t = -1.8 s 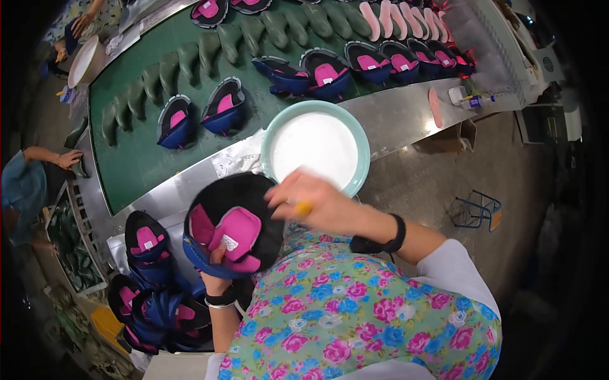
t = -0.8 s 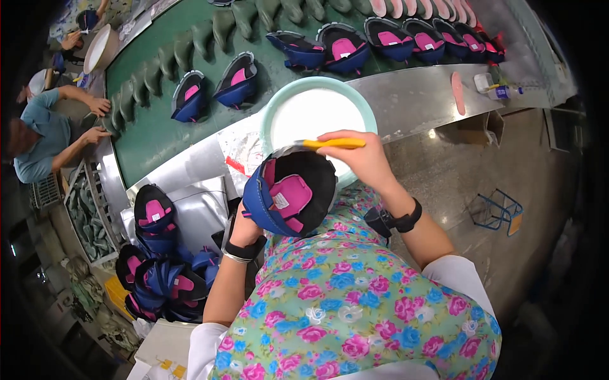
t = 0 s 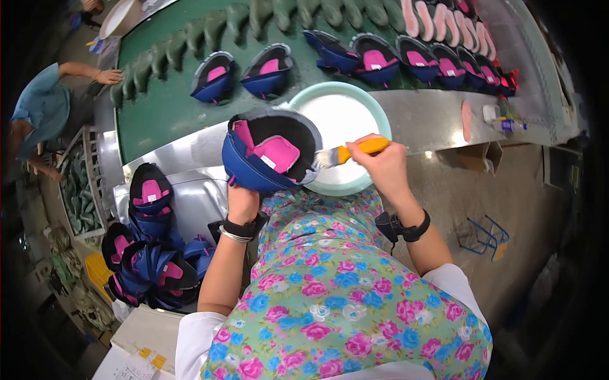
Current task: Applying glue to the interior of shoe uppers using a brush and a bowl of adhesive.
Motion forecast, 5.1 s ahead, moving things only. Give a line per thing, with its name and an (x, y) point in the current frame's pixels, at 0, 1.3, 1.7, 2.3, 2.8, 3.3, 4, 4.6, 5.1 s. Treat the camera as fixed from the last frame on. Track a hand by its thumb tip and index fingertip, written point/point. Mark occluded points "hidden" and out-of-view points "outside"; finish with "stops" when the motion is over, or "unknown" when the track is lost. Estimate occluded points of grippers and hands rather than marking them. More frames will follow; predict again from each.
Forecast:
yellow-handled glue brush: (350, 152) (280, 133) (190, 149) (168, 184) (202, 158) (329, 153) (337, 158) (311, 164) (199, 184)
navy shoe upper with pink lining: (271, 152) (180, 106) (185, 93) stops
navy shoe upper with pink lining: (150, 190) (150, 190) (151, 194) (162, 162) (171, 199) (240, 234) (277, 186) (248, 160) (242, 207)
navy shoe upper with pink lining: hidden hidden hidden (161, 204) (141, 197) stops
left hand: (252, 168)/(254, 160) (182, 124)/(174, 119) (143, 190)/(137, 192) (134, 194)/(131, 191) (159, 209)/(162, 198) (219, 249)/(227, 226) (262, 204)/(253, 169) (231, 182)/(223, 159) (215, 183)/(227, 176)
right hand: (352, 148)/(357, 148) (267, 115)/(273, 127) (183, 156)/(187, 156) (169, 186)/(167, 182) (186, 164)/(190, 160) (325, 156)/(330, 151) (331, 156)/(337, 157) (310, 162)/(316, 163) (206, 189)/(198, 179)

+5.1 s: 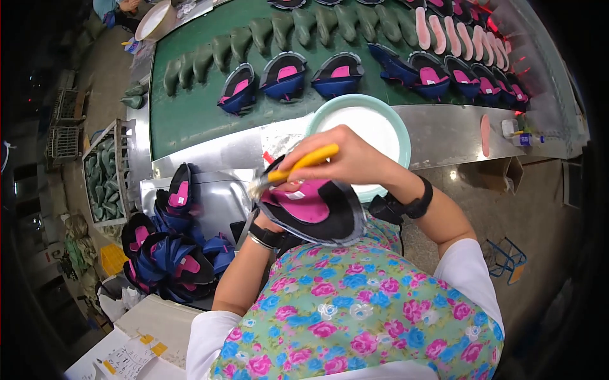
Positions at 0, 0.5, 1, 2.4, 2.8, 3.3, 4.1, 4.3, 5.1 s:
yellow-handled glue brush: (293, 168) (349, 133) (260, 129) (356, 151) (359, 156) (339, 146) (325, 168) (322, 143) (299, 150)
navy shoe upper with pink lining: (309, 204) (245, 164) (203, 105) stops
navy shoe upper with pink lining: (178, 193) (178, 193) (178, 193) (258, 247) (277, 221) (304, 188) (272, 161) (257, 174) (230, 174)
left hand: (285, 177)/(297, 171) (227, 175)/(234, 166) (211, 139)/(210, 139) (252, 257)/(261, 239) (254, 240)/(257, 217) (285, 202)/(283, 174) (258, 181)/(250, 156) (235, 178)/(242, 168) (217, 181)/(224, 173)
right hand: (302, 174)/(292, 163) (349, 114)/(352, 125) (249, 135)/(254, 139) (353, 142)/(354, 148) (356, 158)/(359, 153) (342, 152)/(343, 144) (322, 167)/(330, 166) (315, 143)/(323, 142) (298, 140)/(303, 147)

